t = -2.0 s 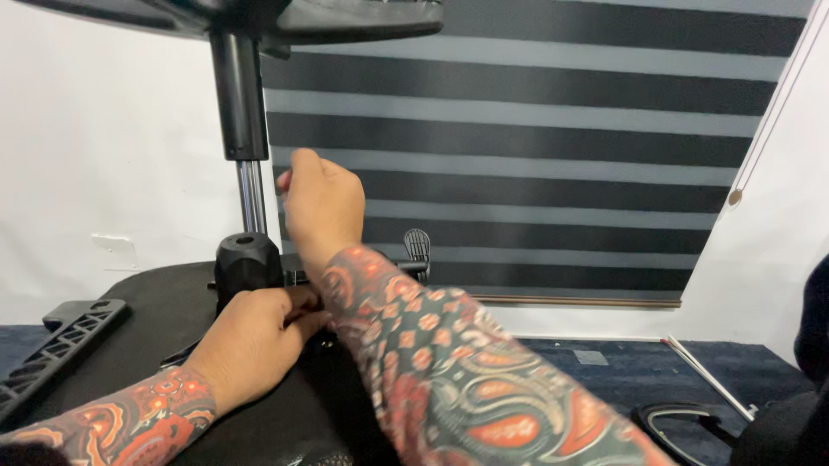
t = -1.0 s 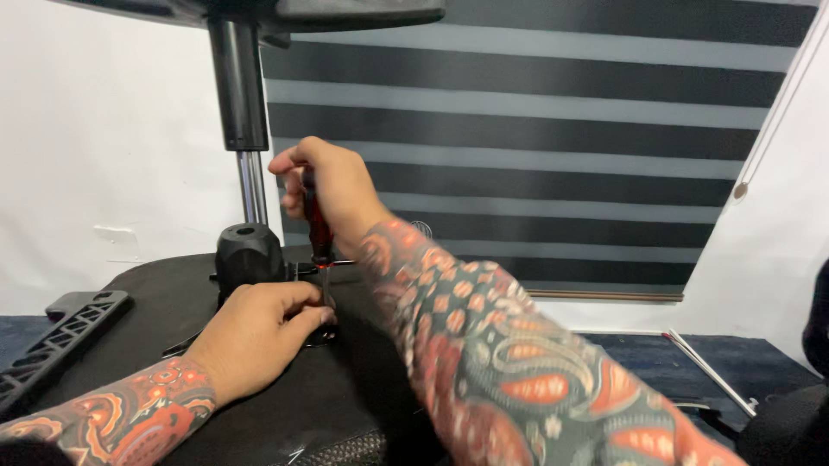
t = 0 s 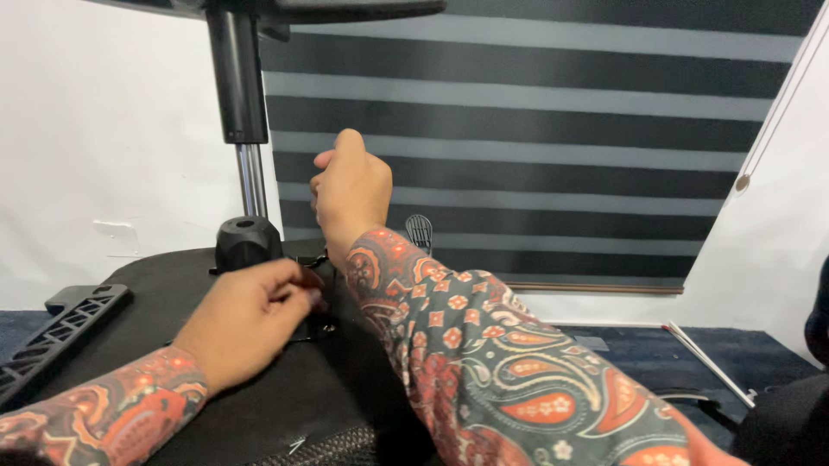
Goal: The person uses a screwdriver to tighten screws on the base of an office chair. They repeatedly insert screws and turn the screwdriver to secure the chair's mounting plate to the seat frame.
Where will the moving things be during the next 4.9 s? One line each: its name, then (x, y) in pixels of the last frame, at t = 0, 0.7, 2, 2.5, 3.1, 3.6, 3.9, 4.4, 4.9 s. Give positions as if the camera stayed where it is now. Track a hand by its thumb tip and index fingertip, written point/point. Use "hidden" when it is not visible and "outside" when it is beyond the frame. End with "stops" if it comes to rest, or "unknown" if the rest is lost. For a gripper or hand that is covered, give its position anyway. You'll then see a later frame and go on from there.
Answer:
red and black screwdriver: (328, 246) (215, 227) (174, 239) (154, 243) (165, 244) (174, 266) (173, 275) (179, 251) (264, 218)
left hand: (310, 297)/(317, 295) (192, 239)/(200, 262) (177, 250)/(199, 260) (185, 260)/(182, 257) (181, 256)/(201, 264) (182, 260)/(193, 265) (171, 258)/(201, 288) (204, 288)/(207, 315) (232, 309)/(222, 312)
right hand: (347, 142)/(322, 165) (202, 98)/(181, 135) (156, 111)/(134, 169) (106, 153)/(116, 144) (120, 182)/(142, 149) (142, 147)/(142, 169) (149, 151)/(125, 162) (182, 155)/(158, 174) (272, 104)/(255, 128)

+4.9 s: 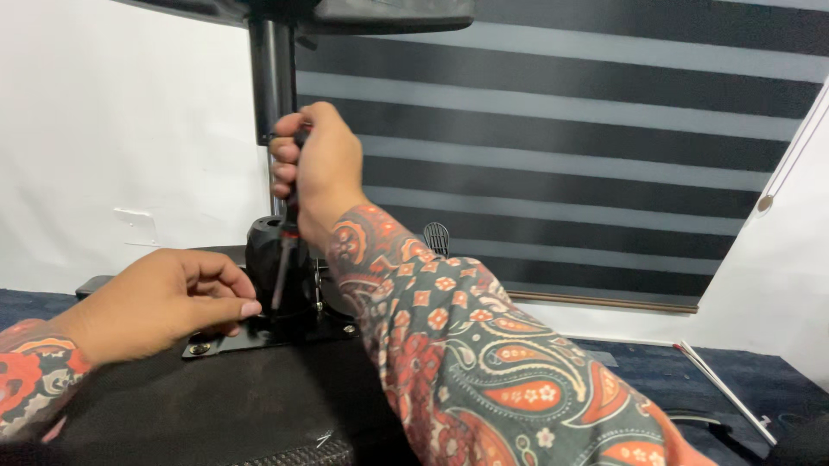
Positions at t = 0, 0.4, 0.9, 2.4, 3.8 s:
red and black screwdriver: (290, 217) (349, 231) (364, 227) (460, 229) (506, 253)
left hand: (255, 305)/(244, 307) (250, 320)/(247, 316) (263, 325)/(258, 328) (338, 341)/(348, 327) (342, 332)/(339, 325)
right hand: (304, 107)/(287, 129) (347, 136)/(339, 161) (378, 138)/(378, 164) (504, 153)/(491, 170) (507, 138)/(502, 165)

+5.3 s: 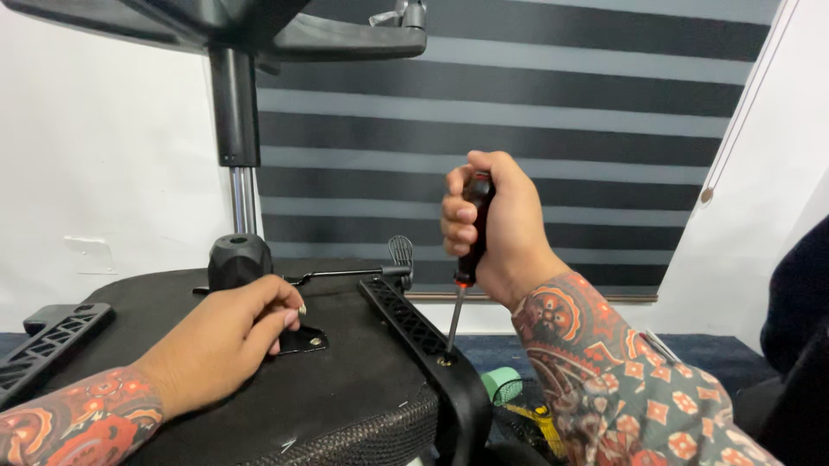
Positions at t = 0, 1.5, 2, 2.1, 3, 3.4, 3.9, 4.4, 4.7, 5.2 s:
small loose metal screw: (301, 309) (284, 289) (283, 292) (283, 293) (269, 294) (274, 297) (355, 277) (414, 308) (436, 288) hidden
left hand: (295, 316)/(296, 313) (286, 301)/(291, 282) (286, 302)/(290, 282) (287, 303)/(290, 280) (265, 309)/(272, 292) (271, 311)/(276, 295) (360, 289)/(363, 269) (418, 320)/(417, 308) (446, 300)/(443, 293) (450, 277)/(462, 276)
right hand: (473, 152)/(461, 188) (364, 179)/(363, 221) (338, 175)/(355, 233) (332, 193)/(344, 240) (498, 146)/(491, 183) (453, 142)/(449, 183) (481, 147)/(471, 187) (460, 148)/(452, 188) (486, 151)/(471, 190) (477, 154)/(463, 193)

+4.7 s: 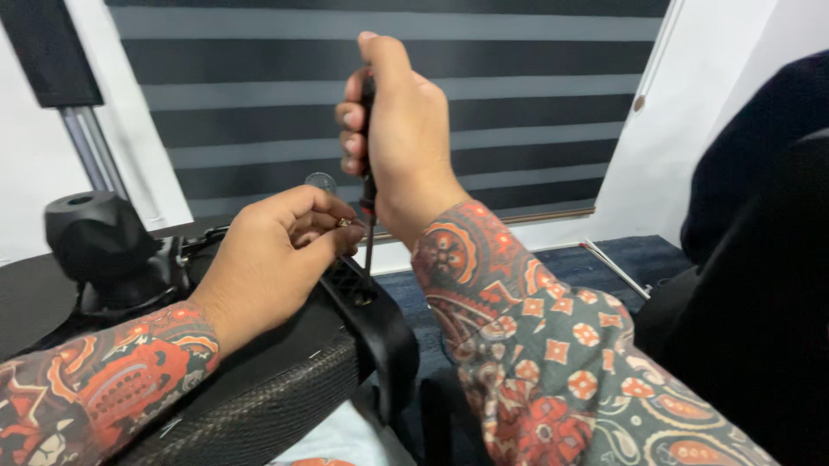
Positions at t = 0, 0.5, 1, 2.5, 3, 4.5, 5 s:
red and black screwdriver: (368, 192) (363, 198) (296, 198) (186, 203) stops
small loose metal screw: (345, 223) hidden hidden (117, 282) (125, 277) hidden hidden
left hand: (356, 235)/(354, 227) (356, 207)/(373, 205) (329, 229)/(340, 222) (134, 288)/(155, 284) (140, 284)/(162, 278) (48, 247)/(81, 249) (160, 247)/(126, 263)
right hand: (368, 35)/(360, 94) (357, 40)/(350, 98) (237, 40)/(257, 113) (144, 66)/(152, 115) (143, 72)/(149, 117) (123, 64)/(140, 128) (139, 68)/(148, 124)

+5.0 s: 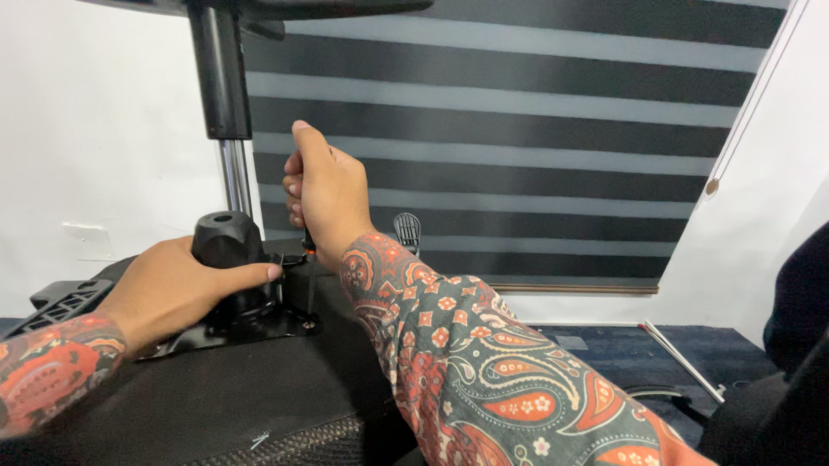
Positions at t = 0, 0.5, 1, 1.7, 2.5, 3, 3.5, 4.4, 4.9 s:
red and black screwdriver: (308, 238) (301, 243) (303, 241) (284, 236) (314, 210) (300, 208) (285, 207) (289, 223) (289, 225)
small loose metal screw: hidden hidden (157, 235) hidden hidden hidden hidden (252, 276) (252, 278)
left hand: (274, 272)/(239, 281) (246, 292)/(220, 300) (225, 231)/(173, 224) (296, 269)/(301, 249) (300, 285)/(293, 295) (276, 266)/(290, 250) (285, 284)/(278, 268) (292, 257)/(298, 252) (293, 256)/(297, 253)
right hand: (300, 127)/(294, 169) (289, 135)/(284, 177) (290, 122)/(286, 169) (280, 125)/(265, 165) (312, 121)/(301, 154) (297, 136)/(279, 181) (279, 130)/(269, 141) (301, 134)/(274, 161) (296, 135)/(274, 160)

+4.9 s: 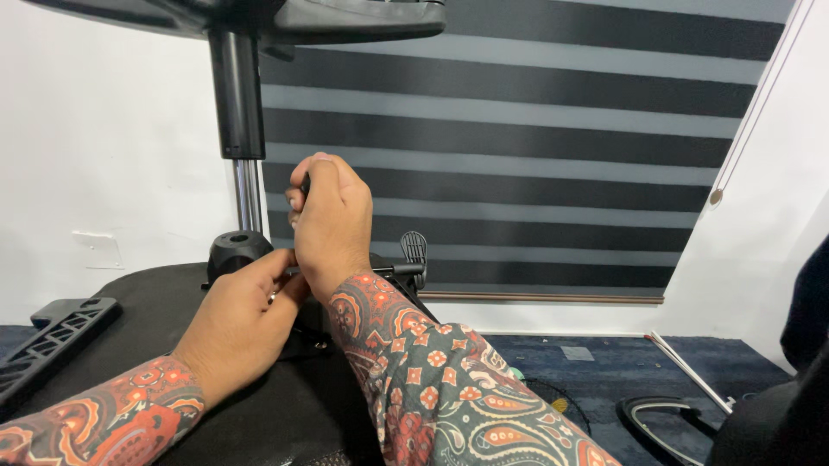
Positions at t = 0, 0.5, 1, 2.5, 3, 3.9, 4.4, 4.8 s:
red and black screwdriver: (308, 246) (309, 260) (313, 242) (309, 256) (324, 255) (325, 253) (327, 246) (331, 246)
small loose metal screw: (272, 298) (274, 300) hidden hidden (294, 324) hidden hidden hidden
left hand: (312, 275)/(314, 272) (317, 279)/(303, 298) (317, 309)/(322, 303) (329, 319)/(316, 321) (334, 318)/(323, 317) (331, 315)/(328, 321) (330, 316)/(322, 324) (331, 319)/(332, 310)
right hand: (316, 161)/(294, 185) (303, 160)/(287, 191) (328, 150)/(294, 181) (316, 150)/(285, 186) (327, 160)/(315, 185) (312, 228)/(323, 195) (304, 243)/(323, 211) (311, 242)/(324, 227)

